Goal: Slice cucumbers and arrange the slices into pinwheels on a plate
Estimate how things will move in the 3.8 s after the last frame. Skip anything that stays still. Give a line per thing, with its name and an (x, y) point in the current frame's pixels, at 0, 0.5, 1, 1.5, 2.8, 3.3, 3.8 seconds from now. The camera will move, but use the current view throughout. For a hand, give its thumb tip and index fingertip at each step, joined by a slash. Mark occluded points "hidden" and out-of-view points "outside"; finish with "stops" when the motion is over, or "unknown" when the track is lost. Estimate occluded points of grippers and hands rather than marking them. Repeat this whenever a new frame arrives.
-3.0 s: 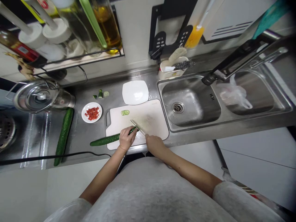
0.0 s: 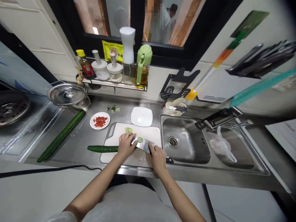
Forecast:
kitchen knife with black handle: (150, 148) (154, 154) (158, 153) (157, 151) (139, 152) stops
thin cucumber slice: (140, 140) (141, 138) (131, 130) stops
left hand: (137, 140)/(136, 135) (139, 138)/(140, 138) (130, 130)/(130, 126) (127, 126)/(128, 125) (131, 149)/(134, 146) stops
right hand: (150, 152)/(149, 143) (158, 158)/(157, 149) (161, 159)/(161, 152) (160, 156)/(160, 152) (144, 161)/(144, 161) (145, 164)/(143, 163) (146, 164)/(143, 162)

